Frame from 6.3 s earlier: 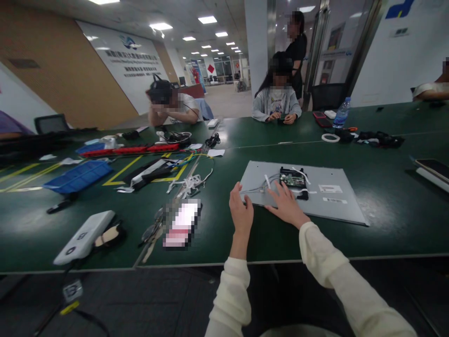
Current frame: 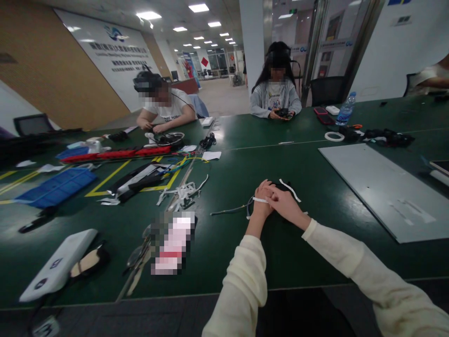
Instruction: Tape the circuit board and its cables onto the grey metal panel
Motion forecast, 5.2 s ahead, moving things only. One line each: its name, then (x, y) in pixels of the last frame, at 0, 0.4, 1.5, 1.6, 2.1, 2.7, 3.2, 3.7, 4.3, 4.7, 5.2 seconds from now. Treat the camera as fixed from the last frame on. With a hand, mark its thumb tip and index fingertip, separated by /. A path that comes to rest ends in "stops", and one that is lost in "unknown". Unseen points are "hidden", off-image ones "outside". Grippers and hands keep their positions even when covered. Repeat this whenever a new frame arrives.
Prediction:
grey metal panel: (382, 184) (382, 184) (385, 183) (386, 184) (386, 185) (374, 190) (347, 198) (324, 217) (301, 220) (303, 218) (296, 217)
circuit board with cables: (279, 197) (278, 192) (279, 196) (279, 196) (279, 196) (279, 191) (278, 186) (278, 186) (291, 199) stops
white tape strip: (261, 200) (262, 200) (263, 202) (263, 202) (263, 201) (262, 202) (261, 202) (260, 204) (275, 214) (282, 215) (282, 215)
left hand: (276, 196)/(276, 186) (276, 193)/(276, 186) (284, 206)/(274, 178) (284, 206)/(275, 179) (285, 208)/(276, 181) (285, 201)/(270, 173) (285, 199)/(268, 171) (284, 199)/(266, 168) (298, 215)/(281, 182) (301, 214)/(283, 185) (301, 216)/(283, 186)
right hand: (265, 200)/(262, 189) (271, 199)/(270, 183) (344, 178)/(353, 175) (344, 178)/(353, 175) (342, 180)/(350, 175) (333, 188)/(340, 179) (309, 213)/(305, 196) (312, 261)/(293, 235) (314, 274)/(289, 256) (314, 265)/(295, 251) (324, 216)/(320, 200)

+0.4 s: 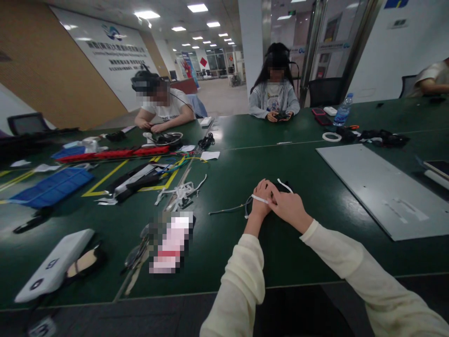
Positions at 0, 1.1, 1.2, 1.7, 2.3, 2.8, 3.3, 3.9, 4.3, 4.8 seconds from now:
grey metal panel: (379, 184) (382, 183) (383, 184) (383, 184) (371, 190) (344, 197) (320, 215) (299, 218) (300, 217) (294, 216)
circuit board with cables: (277, 192) (278, 195) (278, 196) (277, 196) (278, 191) (276, 186) (277, 185) (290, 199) stops
white tape strip: (260, 199) (260, 201) (261, 201) (260, 200) (259, 200) (259, 200) (257, 201) (271, 211) (278, 212) (277, 212)
left hand: (274, 193)/(275, 186) (283, 206)/(273, 178) (283, 206)/(274, 179) (283, 207)/(274, 181) (283, 201)/(269, 173) (284, 199)/(267, 171) (283, 199)/(265, 168) (296, 215)/(280, 182) (299, 214)/(282, 185) (299, 216)/(281, 186)
right hand: (270, 198)/(269, 183) (342, 178)/(351, 175) (342, 178)/(351, 175) (340, 180)/(348, 175) (331, 188)/(338, 179) (307, 213)/(303, 196) (310, 260)/(291, 234) (311, 272)/(287, 255) (312, 263)/(293, 250) (322, 216)/(318, 199)

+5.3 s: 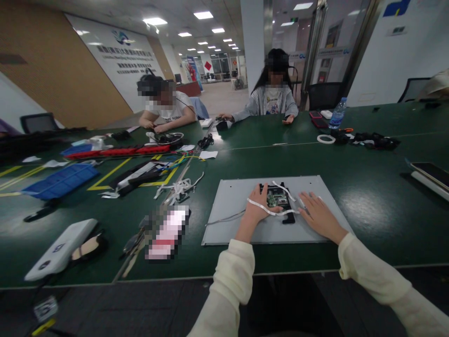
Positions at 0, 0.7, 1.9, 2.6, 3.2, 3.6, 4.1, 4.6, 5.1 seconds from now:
white tape strip: (261, 207) (201, 241) (197, 259) (198, 258) (224, 231) (230, 237) (273, 195) stops
left hand: (282, 209)/(266, 184) (215, 222)/(219, 214) (216, 235)/(218, 222) (212, 235)/(215, 221) (232, 212)/(228, 207) (236, 213)/(234, 204) (279, 187)/(282, 180) stops
right hand: (301, 211)/(299, 196) (302, 211)/(300, 196) (283, 202)/(280, 180) (280, 201)/(279, 180) (290, 188)/(289, 178) (283, 199)/(283, 178) (281, 198)/(280, 176) (297, 184)/(296, 186) (291, 188)/(290, 190)

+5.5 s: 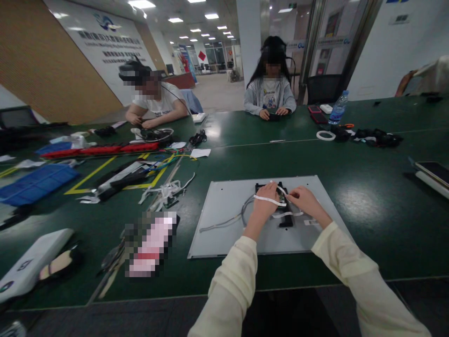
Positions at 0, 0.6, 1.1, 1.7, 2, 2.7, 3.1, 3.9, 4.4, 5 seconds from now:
white tape strip: (270, 200) (271, 200) (271, 200) (270, 200) (271, 199) (276, 229) (286, 254) (284, 252) (285, 252) (284, 256)
left hand: (275, 193)/(278, 185) (276, 194)/(278, 185) (276, 194)/(278, 185) (276, 194)/(279, 185) (277, 194)/(278, 185) (282, 208)/(283, 201) (292, 231)/(286, 217) (292, 232)/(288, 219) (293, 235)/(288, 220) (291, 236)/(287, 220)
right hand: (286, 196)/(289, 199) (292, 193)/(292, 189) (293, 196)/(290, 193) (290, 197)/(293, 191) (298, 201)/(295, 192) (299, 227)/(294, 212) (298, 233)/(294, 216) unknown

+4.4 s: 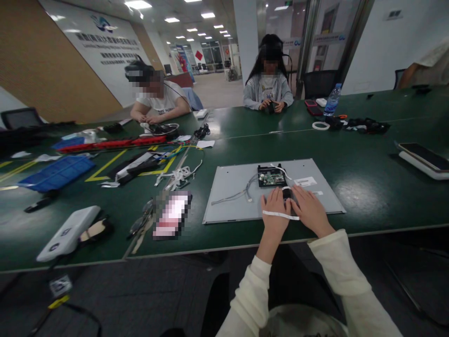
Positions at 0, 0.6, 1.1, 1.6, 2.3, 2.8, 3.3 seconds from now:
white tape strip: (281, 214) (280, 217) (266, 212) (259, 174) (243, 187) (240, 183) hidden
left hand: (287, 200)/(283, 190) (286, 201)/(282, 190) (281, 199)/(279, 190) (249, 200)/(243, 187) (241, 199)/(246, 190) (245, 196)/(248, 186) (246, 191)/(244, 180)
right hand: (293, 201)/(291, 190) (294, 202)/(291, 188) (282, 219)/(276, 218) (261, 178)/(258, 176) (250, 195)/(249, 196) (251, 200)/(248, 196) (254, 211)/(250, 202)

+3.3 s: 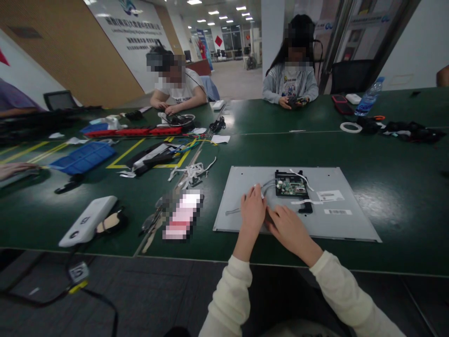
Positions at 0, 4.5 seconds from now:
tan and black pouch: (112, 222) (164, 227)
right hand: (271, 223)/(267, 212) (174, 211)/(168, 213)

